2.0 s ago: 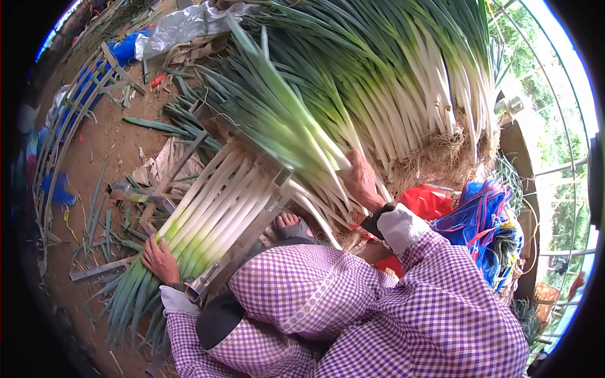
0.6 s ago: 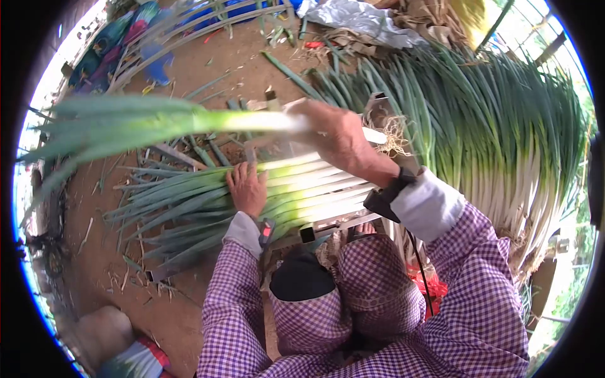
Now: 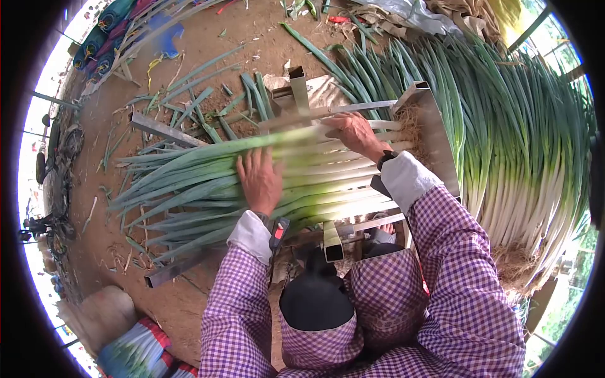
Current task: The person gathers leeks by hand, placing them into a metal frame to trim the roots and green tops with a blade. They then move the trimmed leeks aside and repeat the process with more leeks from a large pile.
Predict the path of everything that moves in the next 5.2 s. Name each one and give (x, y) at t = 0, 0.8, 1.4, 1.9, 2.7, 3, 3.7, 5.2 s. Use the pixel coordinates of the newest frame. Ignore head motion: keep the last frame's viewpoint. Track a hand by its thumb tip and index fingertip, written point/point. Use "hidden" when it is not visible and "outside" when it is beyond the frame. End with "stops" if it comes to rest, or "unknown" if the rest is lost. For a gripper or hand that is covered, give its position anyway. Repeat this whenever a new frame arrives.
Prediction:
small bunch of leeks: (269, 140) (266, 144) (258, 150) (272, 147) (293, 138) (271, 142) (277, 145) hidden
left hand: (281, 161)/(268, 146) (280, 161)/(267, 148) (280, 162)/(267, 151) (280, 162)/(266, 147) (282, 162)/(269, 146) (279, 162)/(267, 149) (274, 152)/(266, 137) (269, 150)/(267, 136)
right hand: (327, 135)/(322, 121) (325, 141)/(322, 125) (323, 144)/(321, 140) (333, 142)/(335, 133) (331, 138)/(333, 129) (332, 139)/(335, 134) (334, 145)/(334, 131) (473, 217)/(482, 213)

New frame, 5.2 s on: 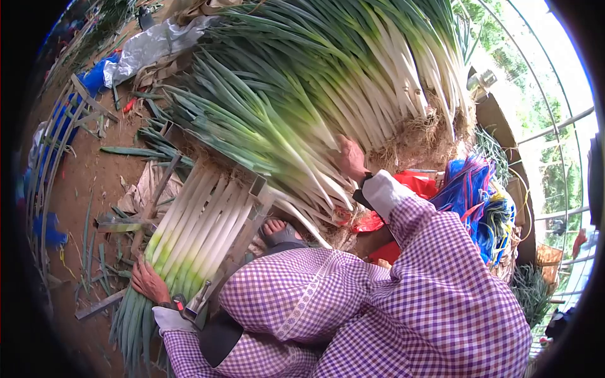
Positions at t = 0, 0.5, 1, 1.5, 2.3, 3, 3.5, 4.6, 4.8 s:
pair of long leeks: hidden hidden (307, 112) (308, 117) (294, 103) (360, 166) (191, 153) (133, 260) (133, 256)
right hand: (329, 151)/(336, 140) (341, 156)/(344, 150) (327, 167)/(328, 152) (331, 164)/(333, 153) (323, 149)/(325, 129) (450, 260)/(433, 224) (394, 344)/(364, 245) (158, 220)/(147, 216) (160, 216)/(150, 212)

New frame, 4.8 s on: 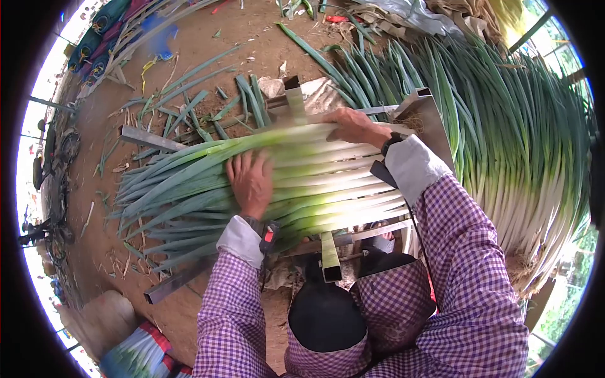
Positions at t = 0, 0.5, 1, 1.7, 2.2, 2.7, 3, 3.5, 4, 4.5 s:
pair of long leeks: (260, 140) (274, 139) (271, 137) (262, 134) (272, 137) stops
right hand: (331, 139)/(321, 124) (336, 132)/(335, 129) (335, 133)/(333, 127) (337, 140)/(332, 128) (335, 133)/(336, 127) (333, 131)/(329, 123) (327, 129)/(329, 126) (320, 134)/(324, 129) (318, 133)/(323, 132) (317, 137)/(323, 134)

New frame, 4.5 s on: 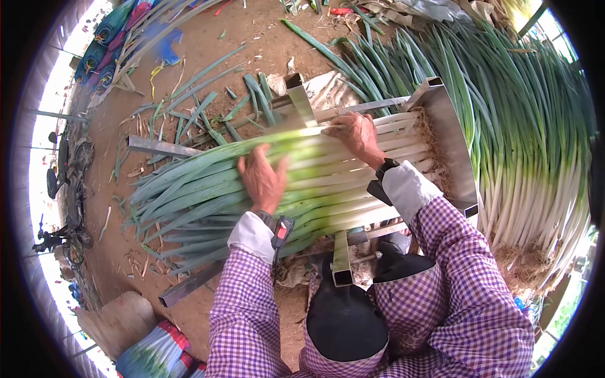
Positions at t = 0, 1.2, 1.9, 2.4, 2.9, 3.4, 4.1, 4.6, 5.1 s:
left hand: (287, 157)/(267, 145) (274, 147)/(264, 130) (263, 147)/(254, 135) (286, 166)/(267, 142) (286, 165)/(269, 142) (309, 192)/(299, 166) (286, 175)/(274, 144) (535, 326)/(547, 302) (499, 304)/(503, 284)
right hand: (327, 133)/(334, 130) (326, 134)/(336, 131) (372, 134)/(384, 116) (369, 136)/(381, 118) (374, 192)/(390, 156) (374, 191)/(394, 155) (458, 278)/(460, 266) (509, 293)/(511, 287) (563, 272)/(569, 271)

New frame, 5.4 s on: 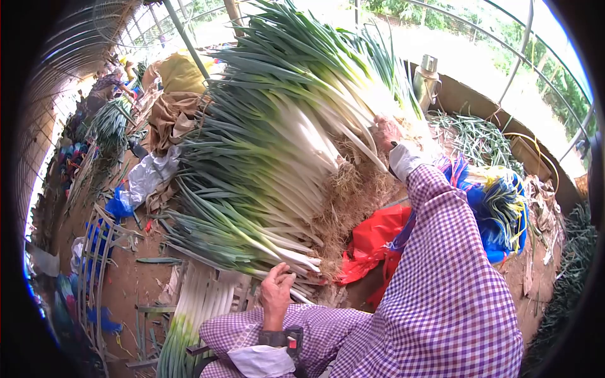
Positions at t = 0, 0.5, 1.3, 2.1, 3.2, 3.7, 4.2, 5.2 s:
slender leek with forked leaves: (364, 90) (258, 161) (268, 238) (268, 238) (268, 238) (268, 238) hidden hidden
thick leek with long white stalk: hidden hidden (340, 90) (283, 189) (253, 248) (259, 255) (241, 262) (240, 254)
thin curved leek: hidden hidden hidden (296, 107) (282, 112) (244, 226) (251, 238) (250, 240)
left hand: (294, 277)/(283, 264) (300, 271)/(291, 259) (299, 272)/(290, 260) (294, 249)/(304, 244) (277, 259)/(283, 263) (279, 259)/(284, 261) (267, 269)/(272, 272) (269, 263)/(274, 267)
right hand: (370, 128)/(376, 121) (307, 225)/(304, 216) (362, 136)/(367, 126) (321, 306)/(315, 295) (344, 138)/(347, 130) (324, 251)/(322, 247) (308, 258)/(305, 246) (332, 143)/(336, 141)

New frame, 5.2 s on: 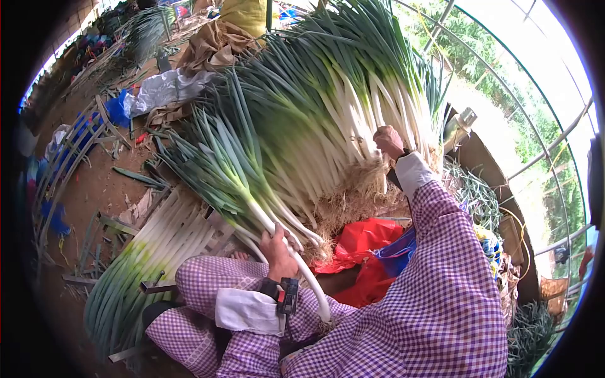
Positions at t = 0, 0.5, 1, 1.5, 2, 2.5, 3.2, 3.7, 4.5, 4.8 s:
thick leek with long white stalk: (250, 200) (250, 205) (257, 201) (254, 204) (257, 204) (258, 204) (258, 210) (244, 213) (247, 206) (252, 211)
leek with stout white stalk: hidden (328, 95) (302, 71) (304, 90) (271, 116) (276, 149) stops
long slim leek: (363, 94) (363, 94) (363, 94) (363, 94) (363, 94) (354, 113) (266, 171) (247, 218) (247, 206) (254, 210)
left hand: (276, 221)/(279, 227) (276, 224)/(278, 230) (283, 220)/(285, 226) (279, 221)/(281, 228) (283, 221)/(285, 227) (284, 222)/(286, 227) (283, 222)/(286, 227) (274, 225)/(284, 223) (264, 218)/(279, 222) (266, 217)/(285, 227)
right hand: (372, 139)/(375, 138) (358, 140)/(363, 141) (346, 148)/(349, 147) (353, 165)/(356, 165) (343, 189)/(341, 186) (377, 173)/(383, 165) (311, 264)/(313, 250) (311, 274)/(309, 262) (315, 287)/(312, 266) (317, 287)/(314, 262)

